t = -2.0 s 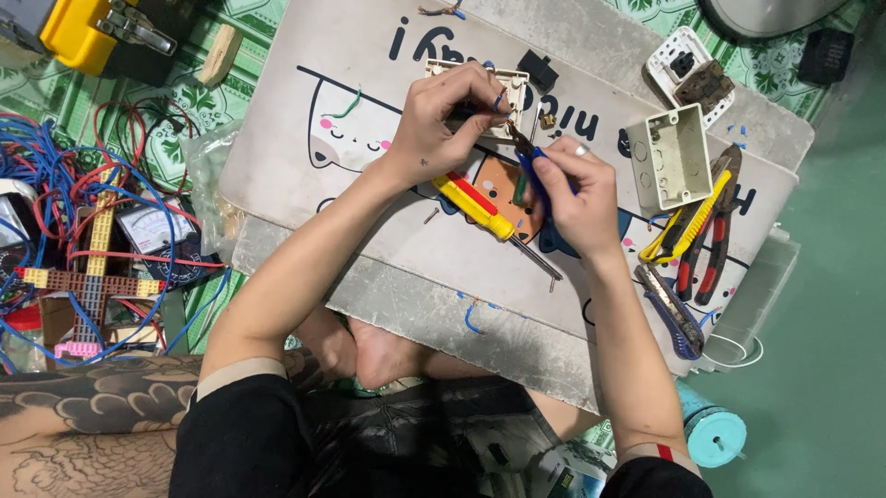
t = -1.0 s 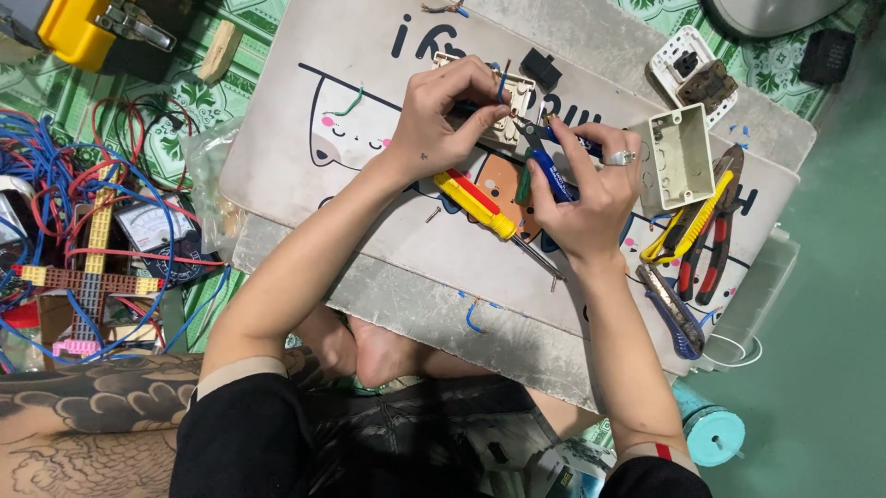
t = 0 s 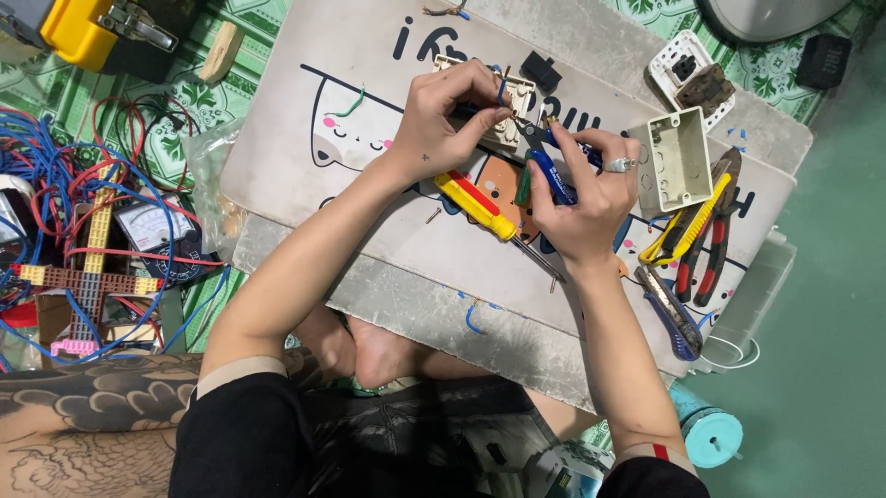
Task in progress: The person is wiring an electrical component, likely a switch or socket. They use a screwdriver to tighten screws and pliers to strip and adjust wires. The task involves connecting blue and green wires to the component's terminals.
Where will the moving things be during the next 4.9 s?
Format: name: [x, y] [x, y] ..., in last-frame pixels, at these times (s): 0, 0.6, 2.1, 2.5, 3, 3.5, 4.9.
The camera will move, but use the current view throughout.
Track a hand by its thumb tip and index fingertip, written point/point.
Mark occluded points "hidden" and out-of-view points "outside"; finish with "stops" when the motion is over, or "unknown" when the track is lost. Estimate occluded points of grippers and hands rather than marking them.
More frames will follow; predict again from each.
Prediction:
blue-handled cutting pliers: [552, 154] [551, 161] [548, 157] [547, 157] [540, 156] [526, 163] [548, 156]
right hand: [534, 161]/[552, 125] [537, 165]/[542, 134] [533, 161]/[557, 132] [530, 158]/[555, 131] [525, 160]/[546, 137] [543, 159]/[521, 176] [534, 155]/[556, 132]

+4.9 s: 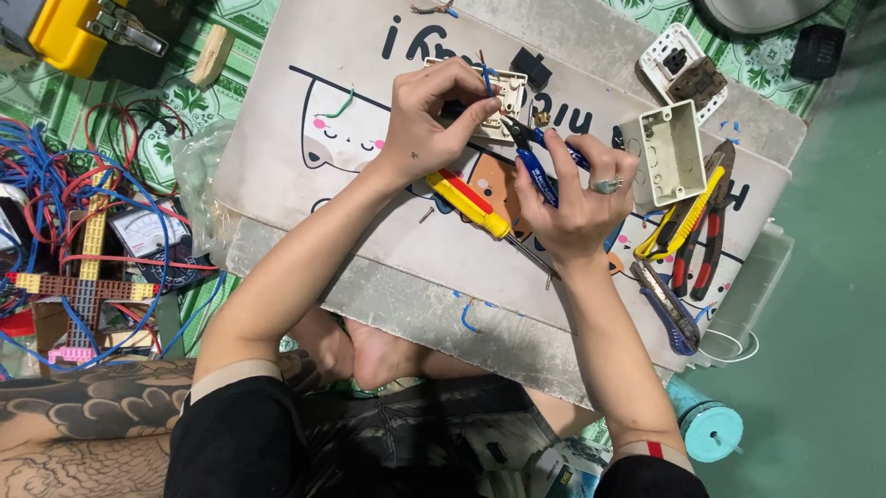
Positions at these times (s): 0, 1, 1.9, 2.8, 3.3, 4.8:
cream socket plate with blue wires: [478, 100] [477, 100] [479, 100] [488, 107] [497, 111] [498, 112]
blue-handled cutting pliers: [541, 152] [535, 154] [563, 135] [581, 136] stops
left hand: [495, 105]/[487, 106] [491, 108]/[489, 106] [490, 110]/[491, 103] [502, 125]/[502, 116] [489, 125]/[503, 116] [482, 128]/[492, 123]
right hand: [528, 151]/[549, 129] [520, 154]/[540, 128] [549, 141]/[573, 112] [504, 166]/[503, 144] [512, 160]/[510, 147] [516, 159]/[511, 149]

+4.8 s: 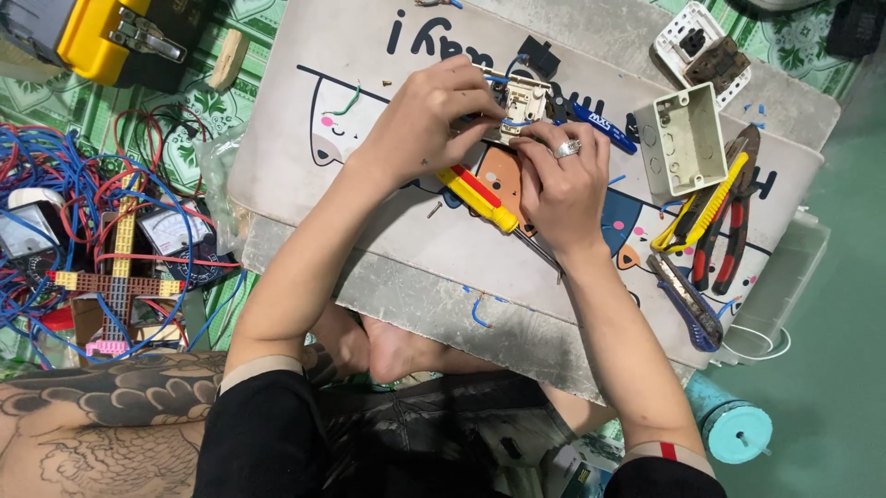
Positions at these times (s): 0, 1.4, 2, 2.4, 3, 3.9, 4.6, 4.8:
cream socket plate with blue wires: [500, 102] [504, 100] [505, 99] [503, 101] [503, 103] [498, 105] [483, 103] [481, 101]
small green-handled screwdriver: hidden hidden hidden hidden hidden [559, 152] [517, 170] [513, 169]
left hand: [484, 120]/[493, 115] [482, 122]/[513, 101] [483, 122]/[514, 108] [487, 113]/[494, 111] [493, 104]/[492, 107] [479, 114]/[482, 111] [468, 109]/[471, 102] [467, 106]/[472, 100]
right hand: [520, 150]/[515, 141] [525, 151]/[520, 140] [524, 151]/[519, 139] [524, 153]/[518, 141] [525, 153]/[521, 142] [554, 157]/[556, 137] [514, 184]/[510, 175] [505, 189]/[504, 179]

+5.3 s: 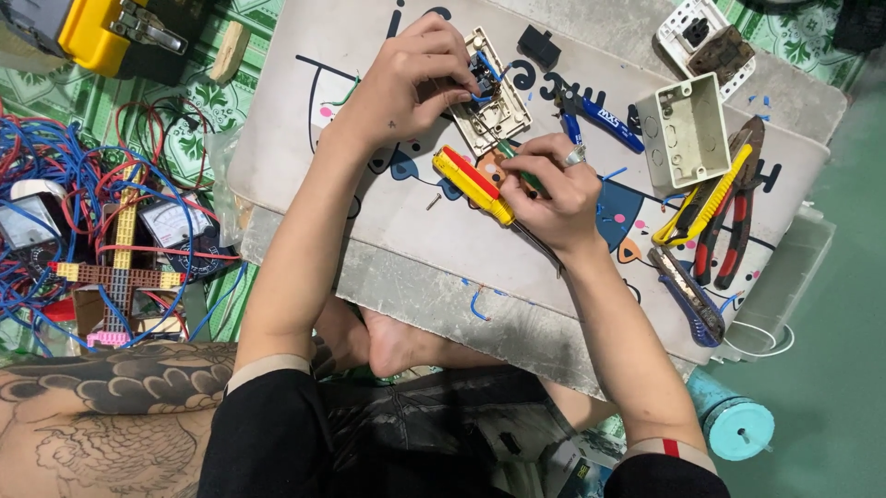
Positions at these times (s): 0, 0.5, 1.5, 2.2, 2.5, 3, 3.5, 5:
cream socket plate with blue wires: [480, 93] [479, 92] [481, 93] [493, 90] [492, 92] [494, 95] [494, 100] [497, 117]
small green-handled screwdriver: [514, 159] [513, 159] [511, 159] [527, 142] [525, 148] [524, 155] [528, 157] [520, 169]
left hand: [467, 98]/[471, 93] [467, 98]/[471, 93] [467, 97]/[472, 92] [483, 96]/[489, 91] [482, 99]/[490, 94] [484, 103]/[491, 98] [483, 104]/[487, 100] [497, 117]/[489, 116]
right hand: [510, 174]/[507, 163] [511, 174]/[507, 160] [504, 171]/[507, 160] [527, 147]/[524, 130] [526, 153]/[520, 134] [522, 157]/[514, 137] [524, 155]/[514, 143] [516, 166]/[508, 151]

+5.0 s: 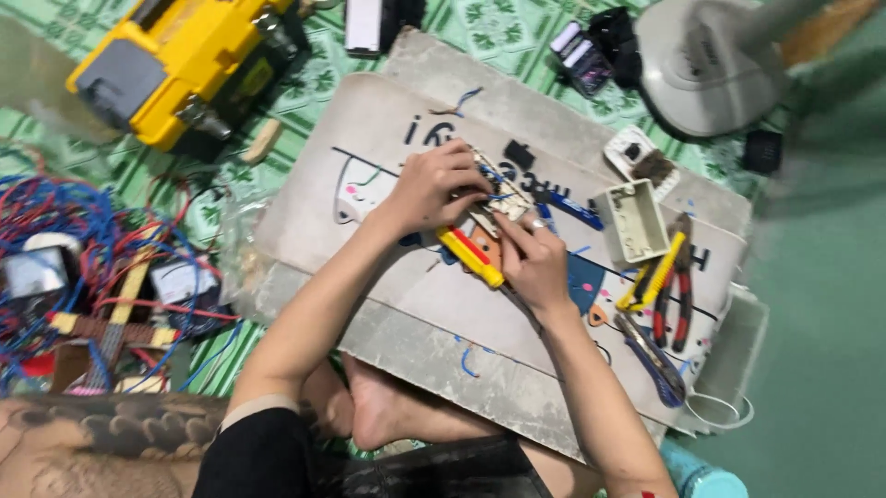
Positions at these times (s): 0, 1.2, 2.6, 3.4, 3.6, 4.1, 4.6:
cream socket plate with blue wires: [489, 191] [486, 183] [485, 218] [508, 195] stops
small green-handled screwdriver: [505, 231] [509, 224] [518, 249] [539, 245] [540, 244] [542, 239] [537, 235]
left hand: [489, 191]/[482, 190] [479, 185]/[482, 183] [453, 223]/[478, 186] [491, 205]/[501, 173] [484, 204]/[500, 172] [488, 209]/[495, 173] [491, 206]/[497, 175]
right hand: [502, 229]/[496, 217] [516, 233]/[501, 209] [516, 252]/[511, 229] [525, 241]/[527, 229] [525, 242]/[526, 231] [530, 233]/[530, 219] [543, 229]/[540, 204]

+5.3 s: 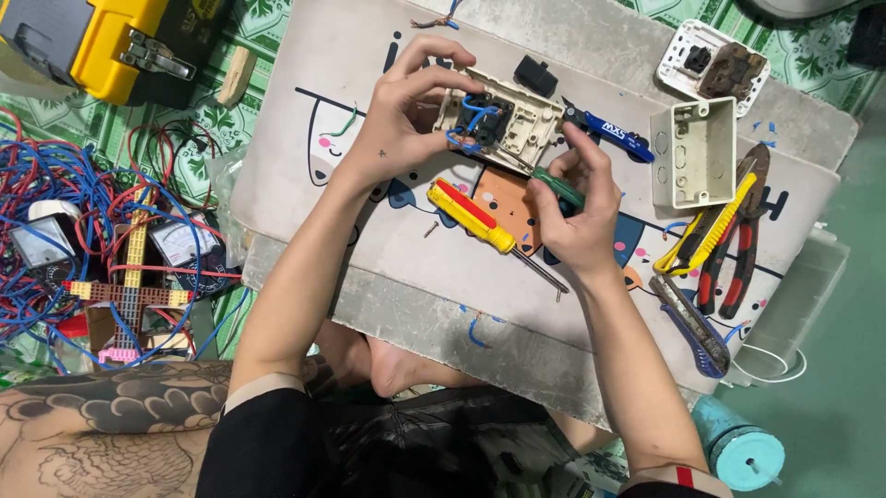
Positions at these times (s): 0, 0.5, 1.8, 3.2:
right hand: [537, 180]/[571, 123] [543, 179]/[585, 116] [560, 169]/[577, 122] [564, 162]/[577, 117]

